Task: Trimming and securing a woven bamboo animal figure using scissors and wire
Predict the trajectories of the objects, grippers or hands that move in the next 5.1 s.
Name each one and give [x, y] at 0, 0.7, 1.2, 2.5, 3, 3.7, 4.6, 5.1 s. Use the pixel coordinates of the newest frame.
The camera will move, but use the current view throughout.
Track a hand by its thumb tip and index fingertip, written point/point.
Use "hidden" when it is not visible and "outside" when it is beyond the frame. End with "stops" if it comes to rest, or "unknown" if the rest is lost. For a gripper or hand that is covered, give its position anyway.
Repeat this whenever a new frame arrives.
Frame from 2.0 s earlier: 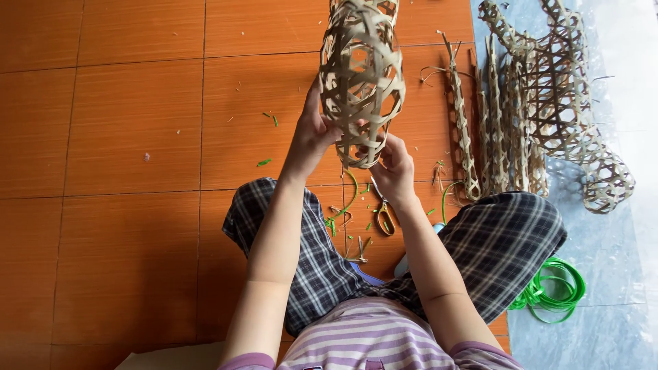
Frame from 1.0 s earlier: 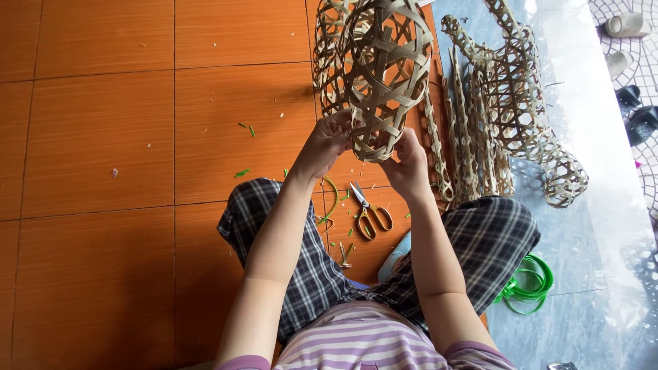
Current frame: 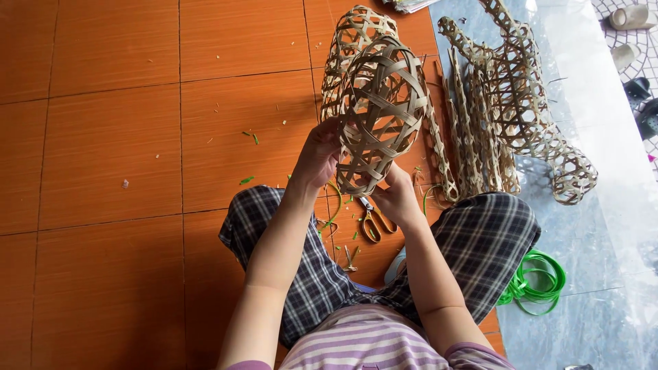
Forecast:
woven bamboo animal figure: [376, 98] [360, 95] [360, 91] [360, 91] [362, 92] [369, 65] [364, 72] [403, 79]
left hand: [350, 133]/[349, 127] [334, 125]/[330, 127] [325, 109]/[321, 116] [323, 120]/[325, 124] [326, 108]/[332, 113] [355, 127]/[326, 100] [319, 137]/[289, 94] [363, 129]/[362, 107]
right hand: [351, 182]/[365, 178] [361, 168]/[359, 168] [360, 171]/[360, 166] [365, 175]/[363, 171] [382, 149]/[384, 113] [389, 99]/[388, 74] [428, 113]/[459, 84] [434, 106]/[431, 93]

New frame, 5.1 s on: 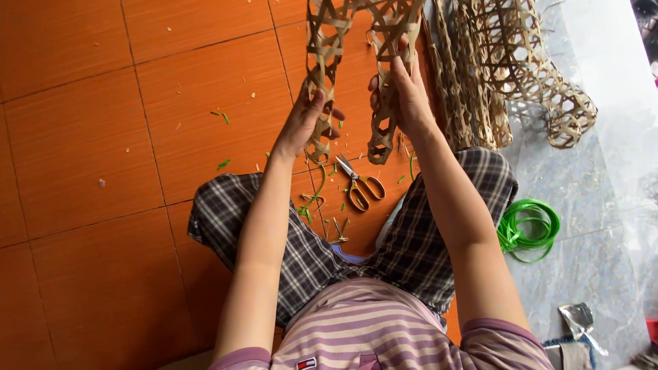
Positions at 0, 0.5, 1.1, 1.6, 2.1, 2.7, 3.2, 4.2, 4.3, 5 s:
woven bamboo animal figure: [360, 26] [311, 48] outside [231, 20] [283, 30] [216, 35] [169, 59] [135, 72] [141, 69] [162, 70]
yellow-handled scissors: [358, 184] [358, 184] [358, 174] [321, 161] [329, 157] [320, 172] [312, 166] [302, 154] [306, 150] [317, 150]
left hand: [321, 93]/[322, 65] [304, 86]/[286, 56] [218, 76]/[212, 69] [236, 99]/[233, 95] [283, 108]/[280, 111] [233, 74]/[243, 86] [164, 77]/[157, 67] [223, 82]/[197, 79] [233, 83]/[203, 80] [242, 83]/[212, 76]
right hand: [397, 55]/[397, 38] [399, 61]/[380, 41] [357, 187]/[363, 168] [319, 161]/[312, 140] [332, 153]/[327, 140] [309, 168]/[312, 161] [304, 168]/[308, 163] [306, 159]/[310, 149] [308, 156]/[314, 148] [322, 153]/[325, 151]

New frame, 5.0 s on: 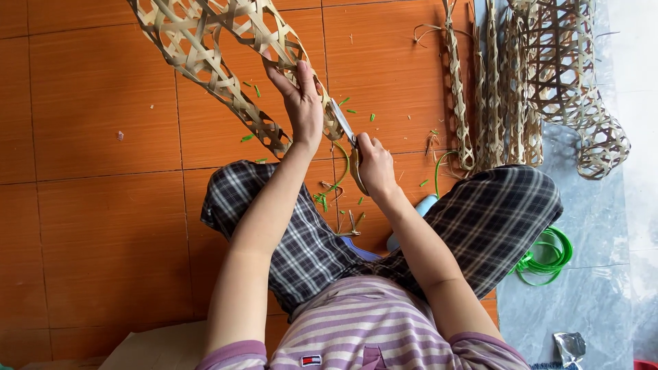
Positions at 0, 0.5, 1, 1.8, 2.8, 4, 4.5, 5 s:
woven bamboo animal figure: [221, 36] [274, 31] [291, 43] [358, 21] [353, 24] [232, 20] [303, 25] [377, 68]
yellow-handled scissors: [353, 145] [367, 147] [384, 184] stops
narrow woven bamboo tube: [458, 92] [458, 92] [458, 92] [458, 92] [458, 92] outside [288, 41] [411, 120]
left hand: [300, 64]/[268, 51] [276, 48]/[284, 33] [351, 79]/[325, 55] [376, 98]/[374, 77] [279, 82]/[257, 25] [220, 50]/[232, 66] [294, 60]/[290, 69] [372, 113]/[354, 103]
right hand: [358, 149]/[361, 148] [358, 149]/[364, 152] [323, 168]/[327, 140] [332, 152]/[335, 132] [427, 119]/[429, 101] [367, 111]/[373, 99] [330, 179]/[334, 162] [508, 57]/[506, 38]

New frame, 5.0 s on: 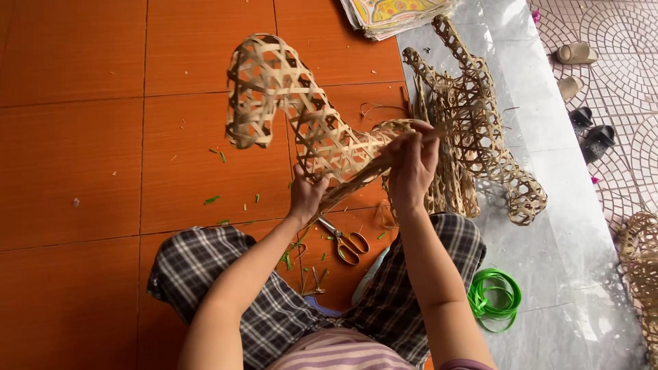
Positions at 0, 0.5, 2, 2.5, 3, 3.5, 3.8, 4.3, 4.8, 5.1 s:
woven bamboo animal figure: [329, 139] [260, 90] [314, 125] [304, 100] [314, 85] [298, 83] [286, 99] [278, 99] [272, 96] [271, 101]
narrow woven bamboo tube: [360, 180] [347, 165] hidden [360, 221] [347, 188] [341, 178] [331, 167] [329, 180] [334, 206] [321, 177]
left hand: [327, 175]/[312, 167] [280, 142]/[231, 120] [300, 158]/[290, 157] [296, 157]/[294, 138] [294, 148]/[267, 137] [306, 145]/[276, 134] [296, 148]/[274, 136] [295, 162]/[268, 149] [282, 154]/[257, 144] [281, 168]/[270, 156]
right hand: [420, 133]/[417, 120] [346, 170]/[344, 151] [326, 169]/[336, 145] [325, 164]/[327, 158] [341, 163]/[338, 189] [337, 150]/[333, 167] [331, 147]/[330, 167] [329, 148]/[328, 164] [309, 161]/[312, 150] [309, 166]/[315, 154]

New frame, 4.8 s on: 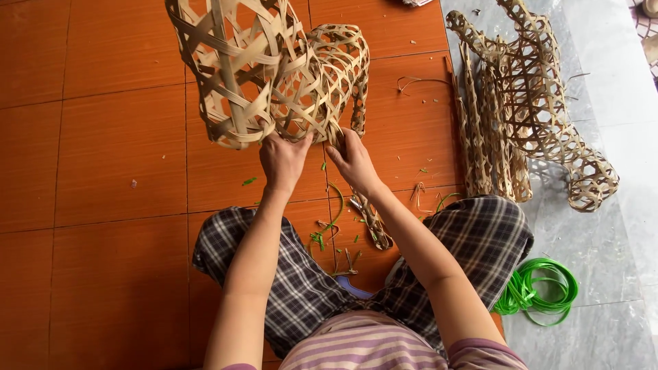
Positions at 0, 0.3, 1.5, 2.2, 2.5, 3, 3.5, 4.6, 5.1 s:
woven bamboo animal figure: [293, 77] [293, 82] [271, 149] [296, 129] [293, 105] [304, 94] [304, 101] [287, 136] [287, 128]
narrow woven bamboo tube: [360, 190] [347, 160] [353, 183] [367, 177] [358, 165] [360, 171] [350, 173] [355, 157] [346, 158]
left hand: [305, 137]/[280, 128] [305, 152]/[295, 139] [315, 149]/[277, 140] [329, 162]/[281, 139] [314, 143]/[291, 126] [305, 154]/[288, 138] [308, 158]/[291, 135] [321, 152]/[317, 146] [316, 154]/[296, 137]
right hand: [332, 144]/[336, 133] [333, 149]/[340, 137] [360, 152]/[345, 143] [386, 159]/[381, 155] [352, 167]/[361, 152] [349, 159]/[346, 149] [351, 153]/[345, 166] [351, 158]/[356, 144] [345, 162]/[343, 153]

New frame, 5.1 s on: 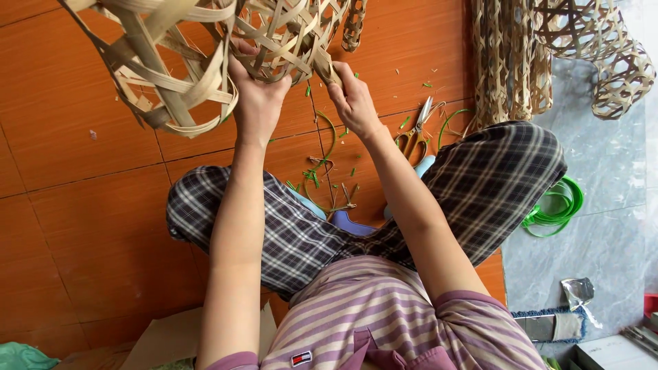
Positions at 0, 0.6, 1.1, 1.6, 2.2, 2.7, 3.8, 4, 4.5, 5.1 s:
woven bamboo animal figure: [242, 41] [244, 62] [244, 27] [280, 18] [299, 26] [297, 48] [288, 26] [278, 17] [208, 15] outside
narrow woven bamboo tube: [329, 77] [340, 100] [337, 98] [324, 100] [339, 143] [336, 146] [332, 144] [332, 141] [333, 113] [339, 111]
thin green tying strip: [333, 136] [333, 136] [333, 136] [333, 136] [333, 136] [333, 136] [338, 108] [342, 100] [445, 67] [327, 89]
left hand: [288, 76]/[255, 54] [309, 77]/[272, 58] [291, 79]/[250, 58] [269, 64]/[259, 68] [294, 73]/[298, 79] [295, 75]/[302, 80] [312, 87]/[297, 89] [307, 74]/[294, 77] [281, 48]/[273, 53] [281, 42]/[277, 51]
right hand: [328, 82]/[324, 70] [317, 94]/[329, 63] [312, 101]/[321, 94] [306, 111]/[327, 108] [317, 100]/[314, 106] [316, 99]/[319, 112] [340, 114]/[343, 112] [342, 98]/[346, 97] [439, 15]/[433, 12] [326, 108]/[321, 67]

